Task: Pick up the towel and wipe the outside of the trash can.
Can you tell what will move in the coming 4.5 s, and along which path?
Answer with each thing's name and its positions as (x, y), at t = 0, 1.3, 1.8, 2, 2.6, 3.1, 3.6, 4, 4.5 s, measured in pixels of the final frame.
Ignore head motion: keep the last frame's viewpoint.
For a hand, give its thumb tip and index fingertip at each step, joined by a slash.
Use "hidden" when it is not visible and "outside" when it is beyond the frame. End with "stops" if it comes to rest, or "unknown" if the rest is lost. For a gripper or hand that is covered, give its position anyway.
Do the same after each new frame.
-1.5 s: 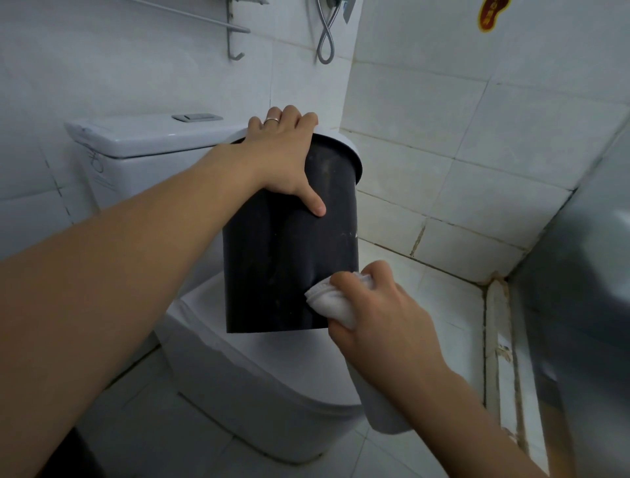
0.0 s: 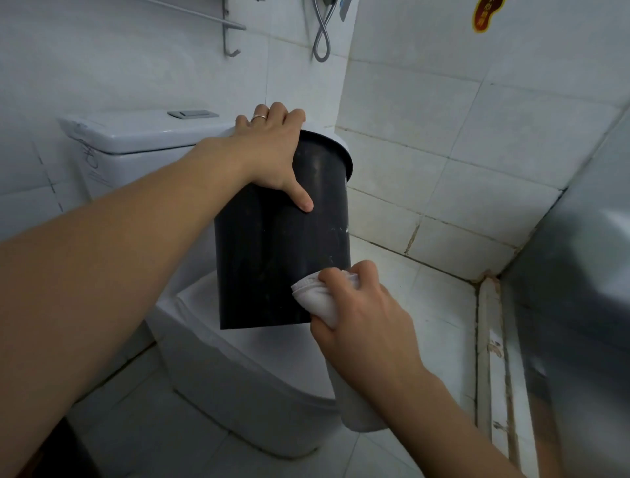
white towel: (345, 347) (355, 352) (362, 340) (342, 350) (369, 356) (365, 349) (339, 361) (372, 321) (356, 304)
left hand: (312, 213)/(295, 128) (313, 215)/(295, 129) (318, 215)/(299, 128) (318, 215)/(299, 130) (309, 212)/(289, 127) (305, 209)/(285, 118) (319, 186)/(304, 117) (321, 181)/(316, 122) (311, 164)/(318, 117)
right hand: (322, 319)/(323, 293) (328, 310)/(340, 293) (340, 294)/(352, 275) (313, 314)/(324, 291) (344, 320)/(349, 298) (335, 312)/(337, 288) (304, 328)/(305, 298) (344, 276)/(350, 251) (331, 263)/(335, 241)

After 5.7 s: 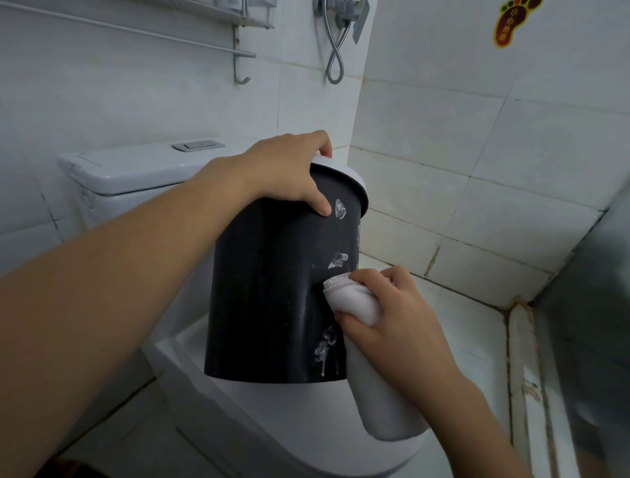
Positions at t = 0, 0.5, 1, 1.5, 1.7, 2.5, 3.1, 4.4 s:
white towel: (368, 357) (365, 357) (360, 365) (361, 383) (368, 414) (364, 409) (357, 432) (368, 429)
right hand: (340, 311)/(344, 280) (340, 313)/(342, 283) (332, 318)/(334, 287) (334, 333)/(335, 299) (331, 364)/(328, 328) (334, 366)/(332, 332) (328, 386)/(331, 349) (345, 390)/(344, 354)

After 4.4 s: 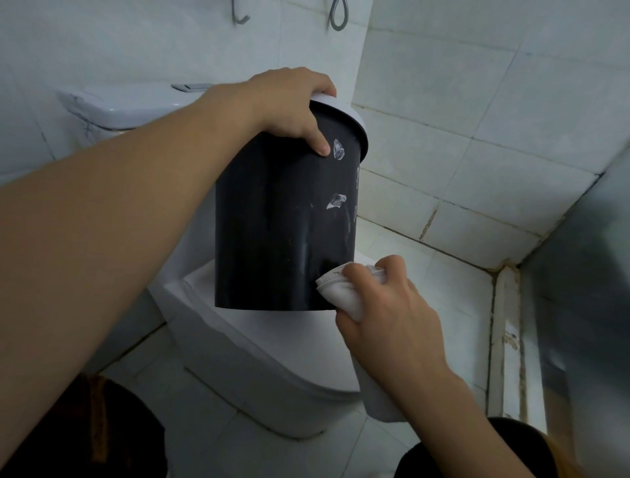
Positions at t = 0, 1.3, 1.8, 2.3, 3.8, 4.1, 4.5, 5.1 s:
white towel: (365, 342) (369, 332) (365, 326) (366, 298) (367, 266) (356, 274) (371, 267) (381, 257)
left hand: (330, 148)/(334, 92) (331, 148)/(334, 92) (333, 151)/(337, 96) (329, 151)/(328, 98) (329, 159)/(319, 121) stops
right hand: (346, 312)/(345, 281) (351, 297)/(354, 274) (346, 286)/(345, 263) (348, 253)/(351, 235) (336, 217)/(348, 200) (325, 229)/(332, 209) (341, 221)/(352, 204) (351, 212)/(363, 188)

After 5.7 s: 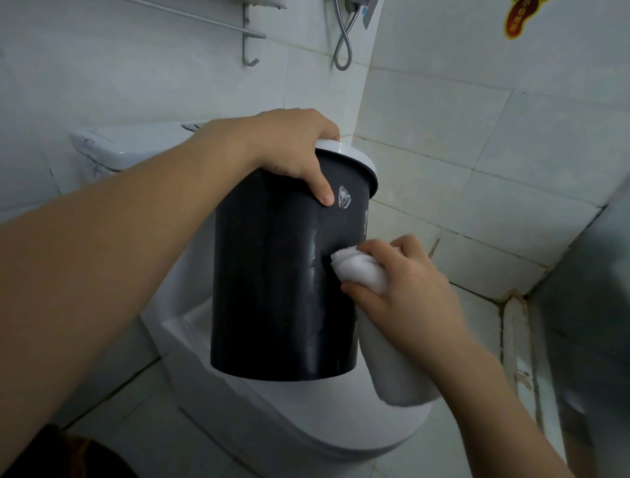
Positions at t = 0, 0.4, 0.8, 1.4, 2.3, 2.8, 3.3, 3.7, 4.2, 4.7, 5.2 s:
black trash can with white rim: (288, 258) (288, 259) (287, 259) (289, 261) (291, 263) (293, 267) (294, 265) (296, 269) stops
white towel: (380, 326) (377, 345) (377, 316) (370, 329) (370, 316) (373, 305) (384, 329) (401, 280) (390, 289) (389, 285) (388, 283)
left hand: (336, 203)/(329, 166) (333, 202)/(327, 165) (333, 202)/(325, 165) (340, 205)/(333, 164) (344, 206)/(335, 160) (348, 211)/(343, 162) (341, 196)/(339, 163) (339, 200)/(334, 177) (337, 199)/(337, 178) (339, 199)/(337, 178) (344, 202)/(340, 177)
right hand: (345, 282)/(353, 251) (340, 299)/(345, 266) (344, 269)/(353, 238) (338, 280)/(345, 254) (338, 262)/(351, 237) (343, 249)/(354, 225) (351, 276)/(360, 250) (368, 228)/(376, 200) (365, 238)/(372, 214) (366, 232)/(375, 211) (363, 232)/(373, 209)

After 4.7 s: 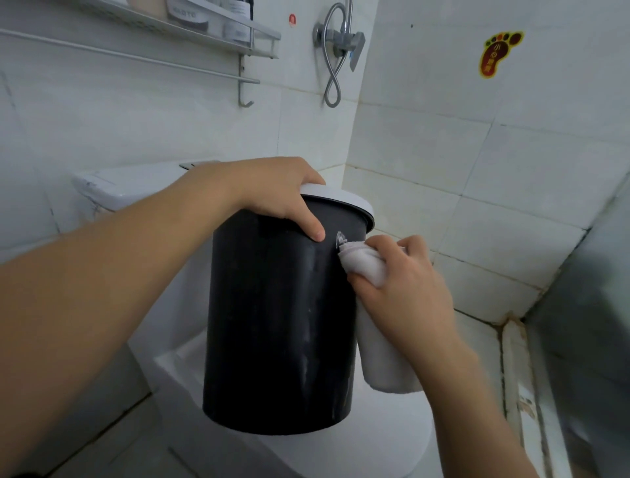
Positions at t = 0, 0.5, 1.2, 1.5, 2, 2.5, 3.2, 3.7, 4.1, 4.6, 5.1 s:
black trash can with white rim: (285, 306) (286, 307) (283, 310) (285, 311) (289, 309) (284, 307) (284, 304) (284, 302) (283, 294) (304, 295) (312, 296)
white towel: (377, 318) (375, 317) (370, 310) (371, 304) (402, 291) (376, 325) (363, 315) (356, 335) (369, 367) (393, 346) (386, 346)
left hand: (327, 236)/(325, 215) (332, 239)/(328, 215) (329, 242)/(322, 217) (331, 242)/(317, 218) (334, 240)/(336, 208) (325, 237)/(328, 210) (325, 233)/(328, 208) (325, 231)/(330, 207) (317, 220)/(330, 189) (300, 200)/(316, 194) (349, 228)/(348, 195)
right hand: (353, 267)/(362, 246) (350, 267)/(359, 245) (344, 262)/(350, 237) (346, 252)/(352, 231) (381, 234)/(386, 217) (350, 269)/(354, 253) (342, 263)/(345, 245) (333, 285)/(336, 264) (341, 319)/(341, 290) (371, 296)/(375, 270) (364, 296)/(368, 276)

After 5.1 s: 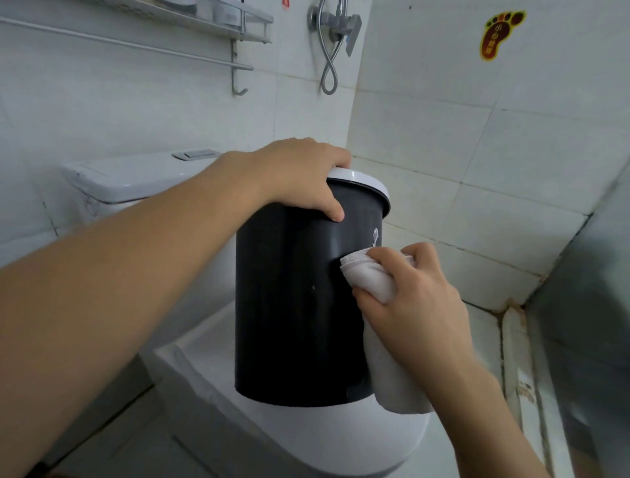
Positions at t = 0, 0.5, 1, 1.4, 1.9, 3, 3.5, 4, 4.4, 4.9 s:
black trash can with white rim: (307, 284) (306, 284) (302, 282) (294, 278) (291, 284) (287, 289) stops
white towel: (382, 332) (364, 331) (351, 350) (371, 353) (391, 335) (377, 316) (392, 293) (395, 287) (373, 287) (382, 282)
left hand: (344, 215)/(343, 181) (346, 214)/(348, 182) (346, 212)/(348, 180) (317, 207)/(329, 175) (334, 222)/(331, 182) (322, 215)/(340, 182) (329, 219)/(353, 190) (331, 220)/(350, 187) (323, 214)/(343, 190) (322, 214)/(347, 191)
right hand: (359, 283)/(364, 262) (347, 288)/(344, 267) (328, 314)/(325, 292) (341, 309)/(336, 276) (364, 288)/(369, 263) (353, 267)/(353, 244) (369, 244)/(369, 220) (375, 232)/(377, 213) (354, 235)/(354, 217) (361, 231)/(361, 213)

